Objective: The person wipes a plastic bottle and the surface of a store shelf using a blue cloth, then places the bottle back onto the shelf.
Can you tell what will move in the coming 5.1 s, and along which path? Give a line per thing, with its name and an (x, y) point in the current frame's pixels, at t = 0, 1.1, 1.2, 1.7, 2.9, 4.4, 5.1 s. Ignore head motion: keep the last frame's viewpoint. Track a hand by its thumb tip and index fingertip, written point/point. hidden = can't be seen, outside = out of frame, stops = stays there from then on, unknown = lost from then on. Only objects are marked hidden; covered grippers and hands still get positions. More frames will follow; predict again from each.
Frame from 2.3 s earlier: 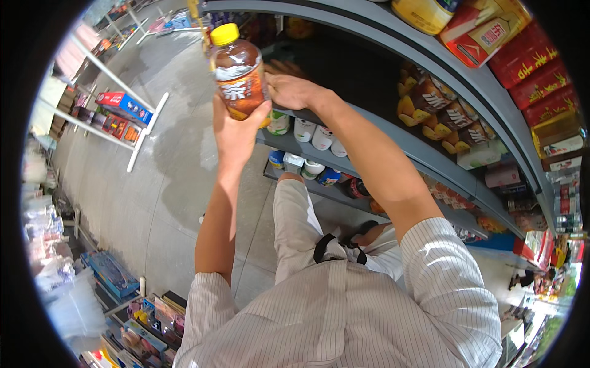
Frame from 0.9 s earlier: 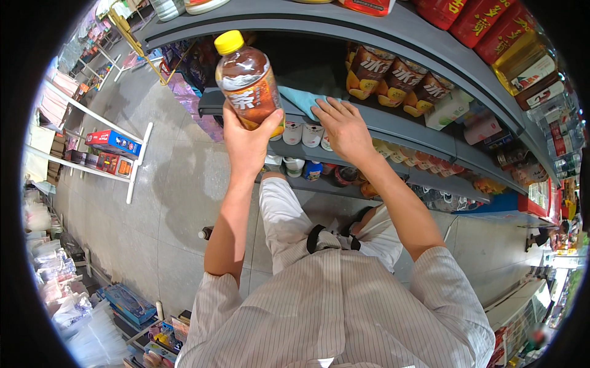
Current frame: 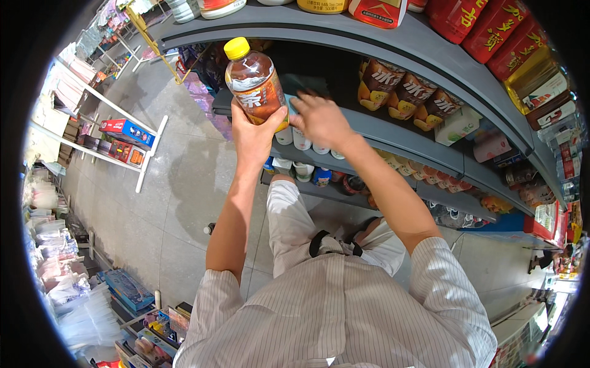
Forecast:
iced tea bottle with yellow cap: (256, 87) (304, 113) (332, 132) (366, 163) (327, 142) (315, 126) (320, 148)
light blue cloth: (291, 103) (264, 87) stops
left hand: (284, 108)/(257, 90) (327, 142)/(308, 123) (342, 156)/(327, 133) (345, 164)/(347, 139) (319, 165)/(308, 131) (320, 154)/(305, 114) (325, 179)/(313, 135)
right hand: (292, 119)/(294, 99) (312, 168)/(324, 123) (334, 187)/(341, 140) (390, 210)/(352, 174) (338, 188)/(328, 146) (318, 174)/(314, 134) (322, 195)/(321, 151)

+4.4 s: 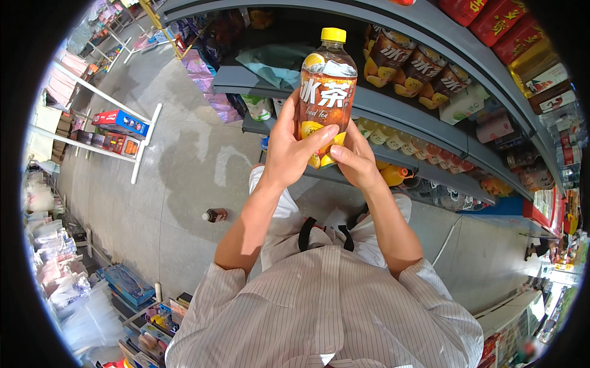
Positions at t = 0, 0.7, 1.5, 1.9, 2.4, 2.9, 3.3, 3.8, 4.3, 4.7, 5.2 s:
iced tea bottle with yellow cap: (327, 99) (334, 120) (335, 90) (330, 84) (330, 84) (312, 67) (306, 72) (298, 98) (298, 97) (295, 102) (294, 111)
left hand: (335, 127)/(316, 87) (341, 152)/(326, 108) (341, 113)/(321, 77) (340, 104)/(320, 68) (337, 111)/(318, 71) (316, 75)/(306, 50) (308, 89)/(296, 58) (285, 94)/(290, 75) (292, 101)/(295, 77) (292, 113)/(288, 82) (289, 98)/(282, 63)
right hand: (331, 148)/(324, 109) (336, 169)/(332, 126) (337, 129)/(335, 95) (335, 121)/(332, 85) (330, 128)/(330, 93) (309, 88)/(314, 71) (305, 109)/(314, 77) (290, 151)/(321, 108) (302, 149)/(327, 103) (298, 158)/(323, 108) (290, 167)/(326, 118)

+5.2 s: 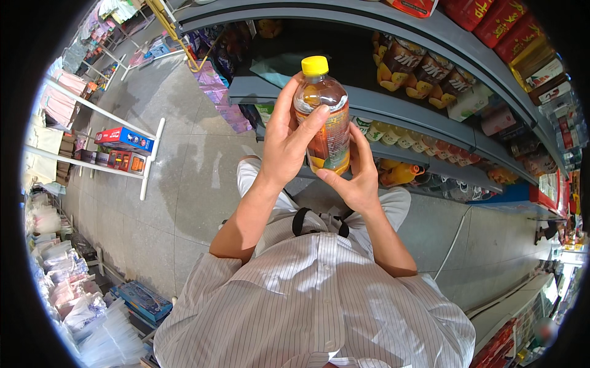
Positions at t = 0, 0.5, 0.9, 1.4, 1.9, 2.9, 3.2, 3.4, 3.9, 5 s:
iced tea bottle with yellow cap: (323, 120) (319, 135) (323, 128) (325, 125) (326, 124) (330, 135) (332, 136) (336, 136) (331, 138) (351, 122)
left hand: (324, 109)/(309, 74) (312, 88)/(318, 73) (297, 94)/(308, 78) (310, 102)/(323, 77) (312, 111)/(322, 79) (334, 136)/(341, 92) (340, 123)/(346, 98) (338, 122)/(351, 100) (326, 112)/(329, 88) (336, 166)/(325, 120)
right hand: (319, 173)/(349, 124) (327, 188)/(334, 133) (324, 169)/(359, 133) (311, 169)/(346, 120) (310, 162)/(352, 122) (315, 185)/(343, 127) (308, 177)/(348, 130) (312, 177)/(348, 130) (321, 180)/(333, 137) (364, 135)/(348, 120)

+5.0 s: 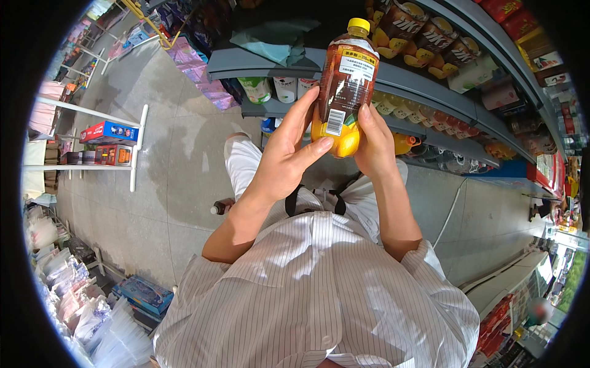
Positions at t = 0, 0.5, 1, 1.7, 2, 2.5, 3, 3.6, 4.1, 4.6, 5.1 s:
iced tea bottle with yellow cap: (347, 90) (366, 101) (360, 105) (364, 98) (352, 88) (348, 89) (348, 88) (339, 94) (331, 83) (336, 90) (337, 93)
left hand: (332, 140)/(317, 89) (329, 133)/(314, 90) (319, 113)/(306, 80) (332, 130)/(314, 90) (336, 130)/(315, 91) (344, 116)/(331, 86) (340, 112)/(332, 85) (303, 110)/(334, 104) (303, 107)/(326, 96) (310, 114)/(330, 104) (297, 125)/(324, 104)
right hand: (362, 105)/(343, 88) (360, 129)/(351, 90) (355, 128)/(346, 95) (352, 120)/(350, 93) (368, 107)/(352, 83) (376, 100)/(345, 81) (371, 98)/(347, 82) (359, 109)/(353, 75) (338, 99)/(357, 66) (358, 85)/(344, 71) (351, 98)/(360, 65)

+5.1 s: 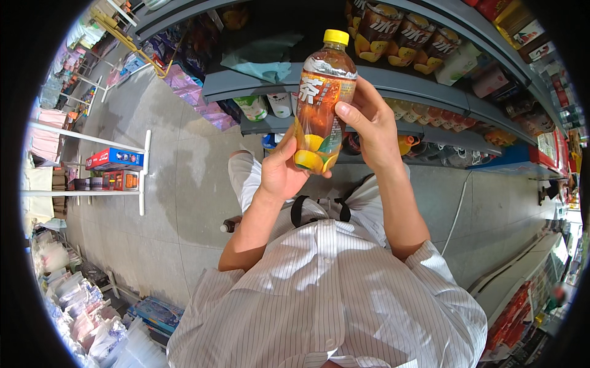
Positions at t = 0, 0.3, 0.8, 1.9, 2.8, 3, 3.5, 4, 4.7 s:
iced tea bottle with yellow cap: (324, 103) (333, 106) (330, 103) (325, 106) (310, 135) (310, 127) (323, 111) (327, 108) (336, 106)
light blue cloth: (261, 58) (261, 58) (261, 58) (261, 58) (261, 58) (261, 58) (261, 58) (261, 58) (277, 57)
left hand: (290, 138)/(315, 115) (299, 132)/(322, 117) (298, 131)/(327, 123) (341, 118)/(320, 74) (286, 89)/(312, 100) (288, 94)/(310, 97) (313, 130)/(304, 101) (319, 129)/(313, 100) (280, 51)/(260, 33)
right hand: (336, 106)/(344, 73) (347, 97)/(350, 72) (352, 88)/(354, 72) (320, 134)/(352, 91) (329, 132)/(308, 139) (320, 143)/(312, 131) (320, 148)/(334, 109) (319, 150)/(337, 107) (327, 142)/(335, 111)

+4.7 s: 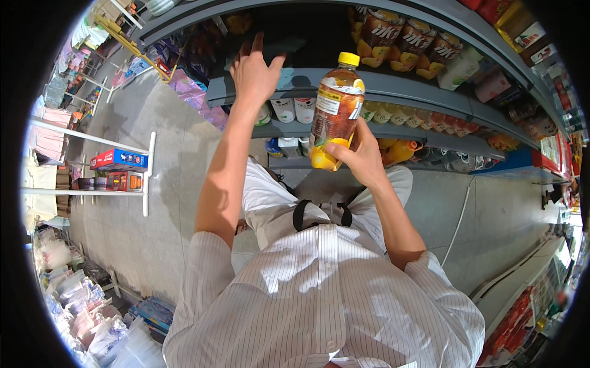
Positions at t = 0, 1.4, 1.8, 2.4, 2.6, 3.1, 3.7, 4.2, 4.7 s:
iced tea bottle with yellow cap: (337, 112) (319, 120) (336, 144) (356, 119) (339, 121) (338, 133) (356, 108) (323, 47) (314, 44)
light blue cloth: (279, 63) (290, 126) (306, 139) (307, 120) (306, 146) (322, 85) (319, 107) (231, 44) (238, 68)
left hand: (282, 57)/(262, 39) (291, 99)/(333, 105) (314, 117)/(358, 132) (305, 128)/(323, 119) (300, 132)/(319, 123) (331, 119)/(330, 100) (327, 120)/(335, 113) (249, 46)/(243, 47) (298, 61)/(272, 45)
right hand: (328, 148)/(337, 117) (329, 148)/(350, 107) (357, 111)/(342, 99) (358, 101)/(388, 93) (316, 142)/(357, 90) (318, 150)/(338, 107) (330, 124)/(367, 90) (299, 57)/(333, 27) (307, 79)/(327, 56)

